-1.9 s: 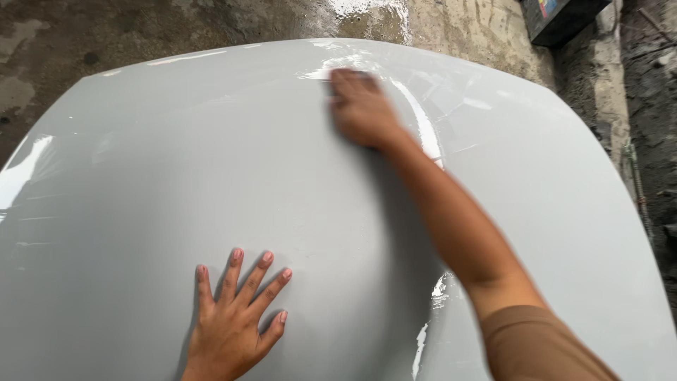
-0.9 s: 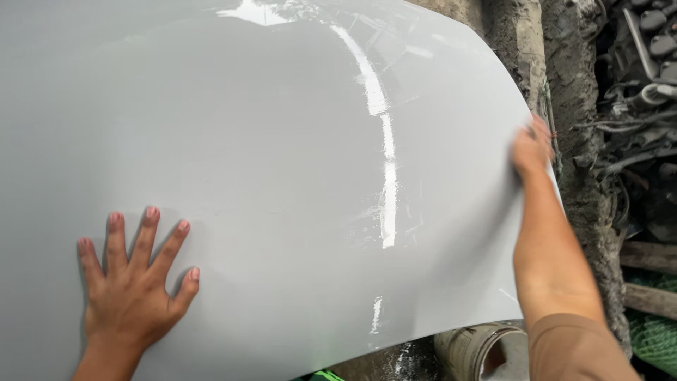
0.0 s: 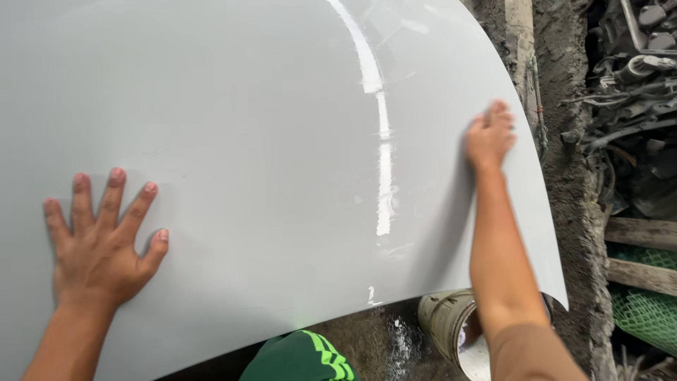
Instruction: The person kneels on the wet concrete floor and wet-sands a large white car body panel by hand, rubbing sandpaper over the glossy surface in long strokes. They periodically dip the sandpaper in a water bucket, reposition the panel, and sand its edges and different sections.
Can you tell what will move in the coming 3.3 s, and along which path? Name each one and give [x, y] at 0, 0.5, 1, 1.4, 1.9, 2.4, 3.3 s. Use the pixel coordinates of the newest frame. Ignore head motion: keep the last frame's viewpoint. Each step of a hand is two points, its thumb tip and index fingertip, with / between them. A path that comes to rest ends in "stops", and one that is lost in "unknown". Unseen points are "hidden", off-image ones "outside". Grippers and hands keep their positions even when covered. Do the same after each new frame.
folded black sandpaper: [495, 121] [457, 134] [280, 169] [522, 168] [310, 208] [412, 188] [546, 218]
left hand: [164, 235]/[151, 190] [161, 236]/[149, 190] [171, 224]/[161, 179] [173, 224]/[162, 178] [161, 232]/[145, 185] [156, 232]/[147, 190] [166, 229]/[153, 179]
right hand: [478, 116]/[503, 100] [442, 140]/[458, 115] [255, 195]/[264, 153] [511, 154]/[527, 141] [308, 233]/[307, 196] [387, 200]/[404, 170] [545, 194]/[562, 191]

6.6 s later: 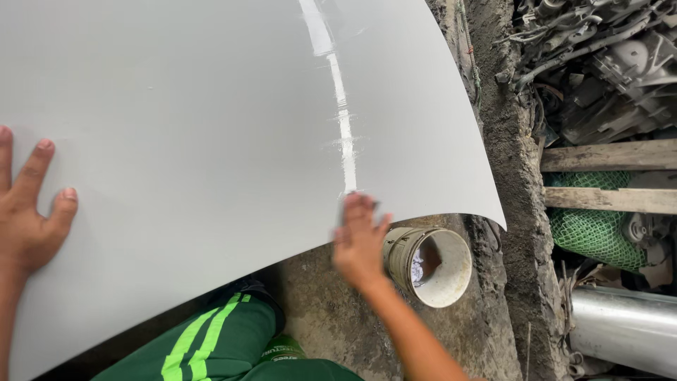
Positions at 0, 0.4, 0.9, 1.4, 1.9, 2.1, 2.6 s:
folded black sandpaper: [359, 213] [408, 195] [423, 190] [374, 172] [199, 184] [384, 137] [173, 120]
left hand: [67, 190]/[44, 146] [86, 185]/[62, 135] [109, 171]/[82, 126] [100, 170]/[67, 131] [86, 177]/[49, 136] [87, 179]/[50, 138] [87, 182]/[51, 140]
right hand: [342, 232]/[357, 201] [389, 202]/[411, 180] [409, 177]/[430, 159] [361, 182]/[371, 150] [202, 220]/[193, 182] [370, 150]/[380, 119] [176, 154]/[167, 116]

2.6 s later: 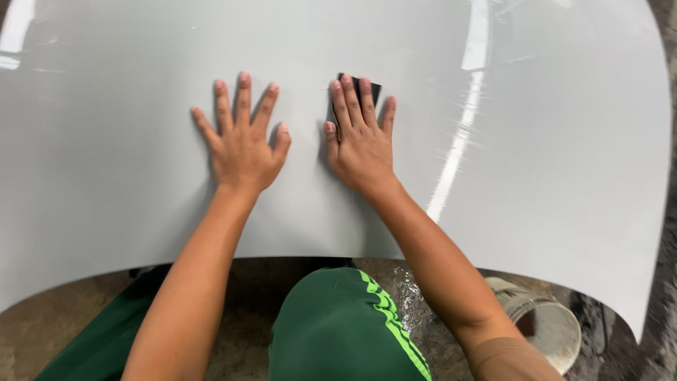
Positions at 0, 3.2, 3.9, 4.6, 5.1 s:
folded black sandpaper: [358, 99] [659, 76] [620, 143] [492, 169] [597, 201]
left hand: [281, 129]/[274, 86] [232, 151]/[216, 120] [245, 130]/[229, 92] [248, 139]/[235, 93] [248, 138]/[233, 92]
right hand: [346, 130]/[354, 94] [636, 57]/[654, 44] [597, 137]/[629, 119] [471, 183]/[506, 159] [563, 198]/[605, 192]

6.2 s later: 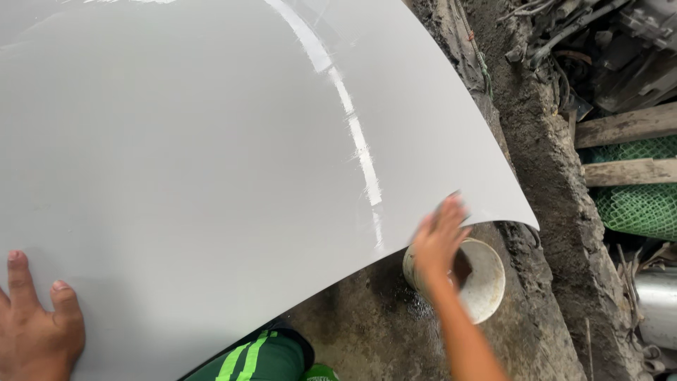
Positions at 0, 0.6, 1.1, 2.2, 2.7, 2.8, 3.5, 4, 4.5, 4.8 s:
folded black sandpaper: [449, 213] [528, 228] [484, 157] outside outside [13, 92] outside outside [262, 98] outside
right hand: [440, 210]/[464, 193] [515, 214]/[530, 211] [465, 150]/[487, 136] outside unknown

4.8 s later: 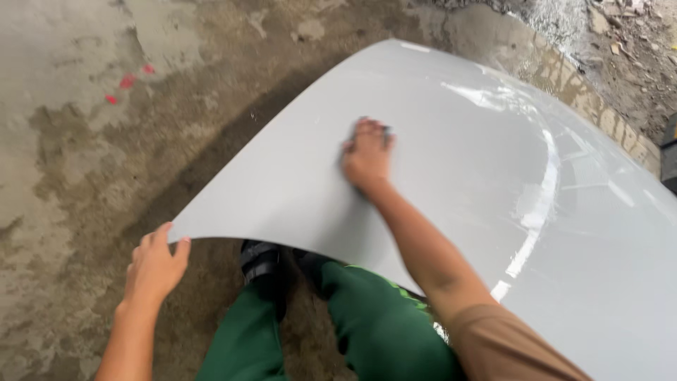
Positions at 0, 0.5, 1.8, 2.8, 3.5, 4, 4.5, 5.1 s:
folded black sandpaper: [369, 139] [531, 203] [471, 130] [636, 215] [629, 225] [460, 155] [524, 185] [609, 245]
left hand: [188, 239]/[167, 222] [176, 302]/[162, 274] [246, 274]/[267, 230] [253, 259]/[273, 212] [258, 247]/[284, 206] [260, 254]/[282, 205] [260, 251]/[284, 205] [261, 246]/[284, 202]
right hand: [357, 146]/[372, 122] [507, 196]/[529, 181] [460, 141]/[467, 119] [607, 190]/[623, 189] [604, 200]/[625, 194] [452, 170]/[461, 147] [506, 187]/[524, 169] [586, 230]/[612, 221]

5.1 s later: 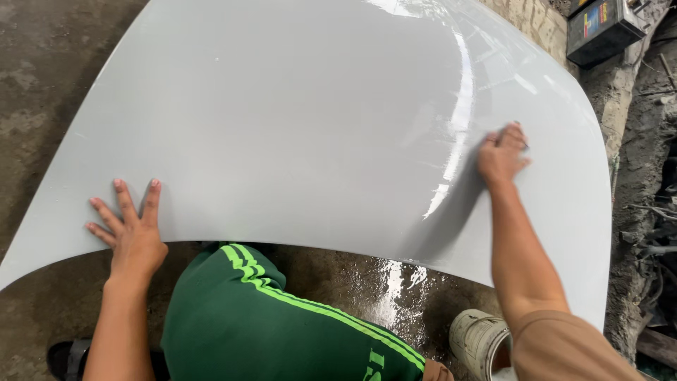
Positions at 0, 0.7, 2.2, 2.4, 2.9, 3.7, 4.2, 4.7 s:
folded black sandpaper: [506, 142] [516, 151] [496, 167] [371, 136] [382, 168] [328, 205] [332, 205] [329, 213]
left hand: [147, 241]/[155, 185] [147, 240]/[156, 185] [146, 240]/[158, 184] [150, 239]/[158, 184] [176, 196]/[171, 175] [297, 211]/[286, 210] [312, 226]/[290, 227] [313, 233]/[289, 233]
right hand: [485, 132]/[508, 117] [493, 142]/[514, 126] [474, 164]/[496, 148] [377, 148]/[382, 125] [424, 158]/[376, 143] [402, 220]/[370, 181] [476, 167]/[509, 162] [338, 163]/[360, 130]

